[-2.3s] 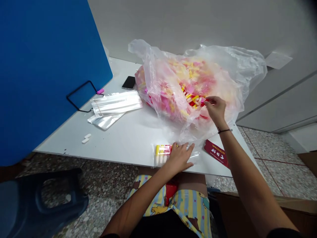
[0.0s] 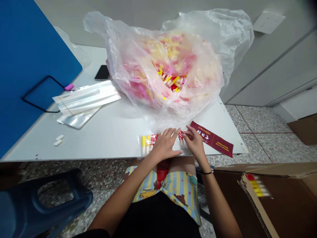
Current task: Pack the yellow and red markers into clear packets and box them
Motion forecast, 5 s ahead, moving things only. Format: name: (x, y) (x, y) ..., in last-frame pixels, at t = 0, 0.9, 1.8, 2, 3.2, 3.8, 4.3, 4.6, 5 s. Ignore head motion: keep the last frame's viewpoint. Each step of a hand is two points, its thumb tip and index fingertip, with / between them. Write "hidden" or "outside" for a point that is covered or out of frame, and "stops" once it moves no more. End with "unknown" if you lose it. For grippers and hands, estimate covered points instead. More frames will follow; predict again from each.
clear packet of yellow and red markers: (159, 145) (162, 155) (172, 164) (173, 161) (176, 166) (185, 164) (191, 164) (181, 164) (192, 167)
red-capped white marker: (181, 139) (178, 145) (178, 152) (178, 152) (177, 160) (186, 157) (192, 156) (182, 149) (202, 149)
left hand: (181, 151)/(181, 130) (173, 134)/(174, 133) (170, 139)/(174, 145) (172, 143)/(175, 144) (174, 142)/(173, 146) (180, 142)/(180, 146) (183, 144)/(183, 154) (177, 135)/(178, 148) (191, 160)/(190, 156)
right hand: (183, 134)/(186, 127) (182, 139)/(174, 136) (184, 146)/(177, 136) (186, 145)/(175, 140) (182, 153)/(178, 141) (196, 143)/(180, 136) (205, 135)/(187, 128) (193, 143)/(187, 129) (218, 140)/(205, 137)

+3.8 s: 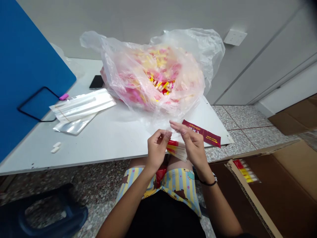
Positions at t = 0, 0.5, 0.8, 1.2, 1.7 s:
clear packet of yellow and red markers: (176, 147) (181, 147) (174, 150) (184, 153) (187, 160)
red-capped white marker: (177, 144) (183, 143) (175, 140) (192, 140) (197, 147)
left hand: (172, 133)/(173, 138) (175, 134)/(176, 145) (169, 128)/(172, 140) (184, 150)/(183, 147) (186, 156)/(185, 157)
right hand: (183, 130)/(171, 127) (190, 124)/(177, 121) (182, 132)/(178, 124) (204, 130)/(194, 131) (199, 141)/(194, 136)

